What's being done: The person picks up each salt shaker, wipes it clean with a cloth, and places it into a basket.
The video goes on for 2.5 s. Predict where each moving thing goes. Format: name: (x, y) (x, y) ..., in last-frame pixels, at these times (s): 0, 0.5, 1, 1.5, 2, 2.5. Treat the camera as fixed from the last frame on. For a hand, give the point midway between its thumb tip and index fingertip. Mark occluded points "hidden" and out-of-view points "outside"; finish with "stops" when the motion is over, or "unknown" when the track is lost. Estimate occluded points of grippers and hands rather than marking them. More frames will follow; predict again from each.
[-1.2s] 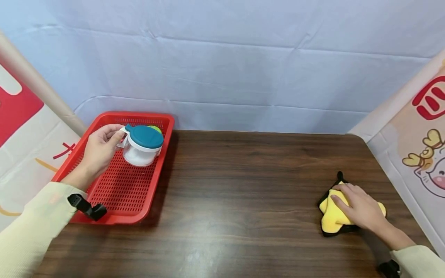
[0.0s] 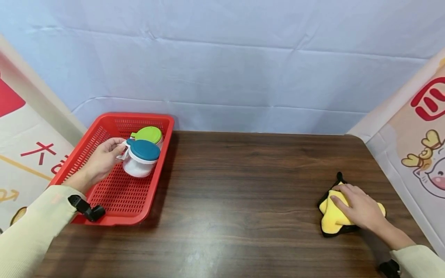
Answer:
salt shaker with blue lid: (140, 158) (140, 163) (136, 167) (134, 169) (134, 170) (139, 166)
left hand: (132, 144) (134, 150) (129, 157) (125, 165) (124, 167) (131, 164)

